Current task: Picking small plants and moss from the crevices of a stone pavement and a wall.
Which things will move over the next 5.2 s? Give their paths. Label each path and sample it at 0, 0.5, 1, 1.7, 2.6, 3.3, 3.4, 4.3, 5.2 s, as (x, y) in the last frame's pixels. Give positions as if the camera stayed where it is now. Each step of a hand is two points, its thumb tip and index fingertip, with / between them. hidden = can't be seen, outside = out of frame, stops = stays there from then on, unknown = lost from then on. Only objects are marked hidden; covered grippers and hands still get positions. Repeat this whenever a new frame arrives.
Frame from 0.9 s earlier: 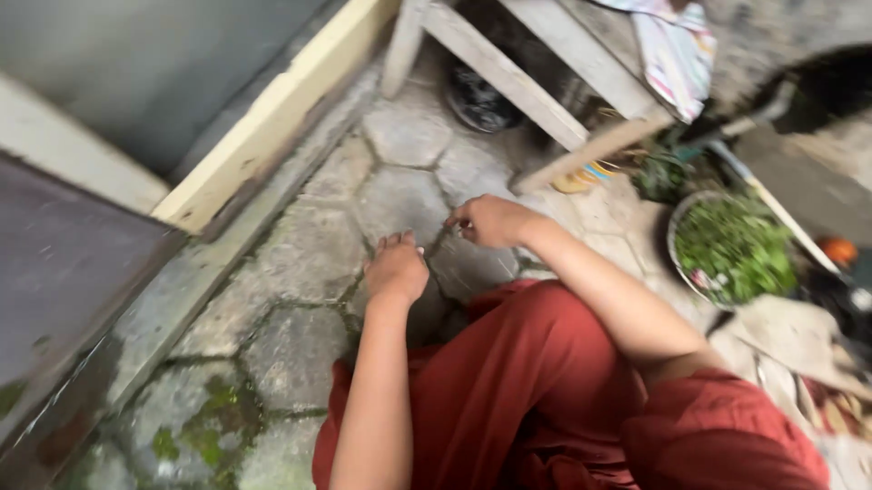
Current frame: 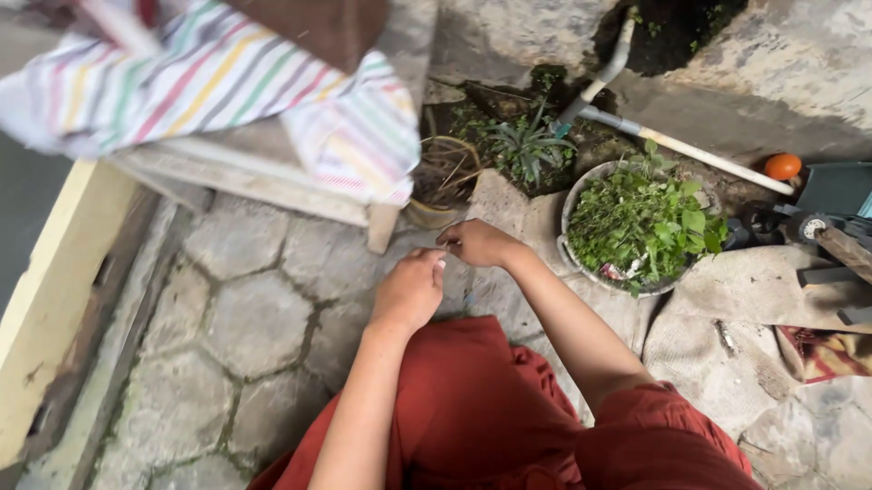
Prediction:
small bunch of green weeds: hidden (449, 113) (449, 113) (443, 131) (425, 160) hidden hidden (593, 132) hidden
left hand: (438, 265)/(443, 254) (472, 187)/(469, 186) (448, 181)/(448, 180) (446, 160)/(446, 166) (456, 166)/(448, 168) (457, 168)/(451, 171) (458, 166)/(451, 169) (478, 171)/(471, 172) (465, 171)/(458, 173)
right hand: (451, 251)/(440, 243) (478, 176)/(470, 171) (443, 140)/(436, 132) (444, 136)/(443, 138) (432, 168)/(432, 171) (465, 130)/(465, 133) (464, 123)/(463, 126) (580, 139)/(587, 137) (501, 122)/(500, 129)

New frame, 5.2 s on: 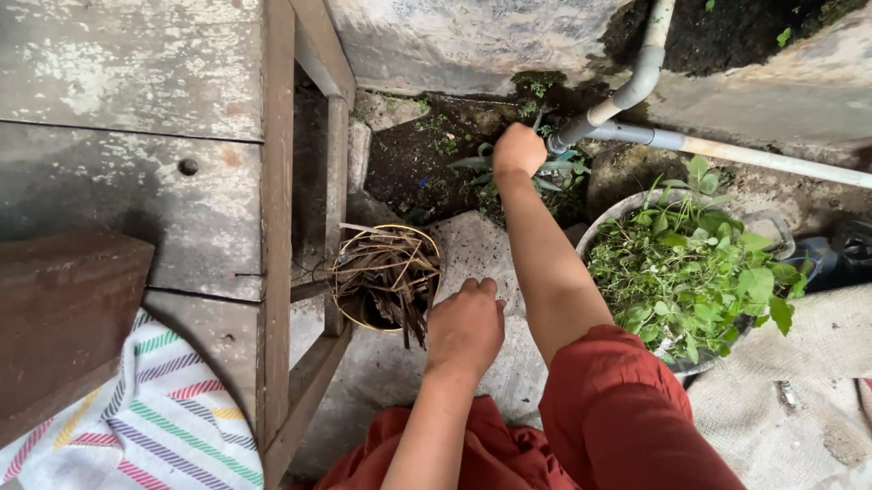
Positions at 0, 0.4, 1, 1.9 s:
right hand: (516, 135)/(514, 141) (540, 103)/(546, 105) (540, 108)/(545, 117) (525, 81)/(523, 83)

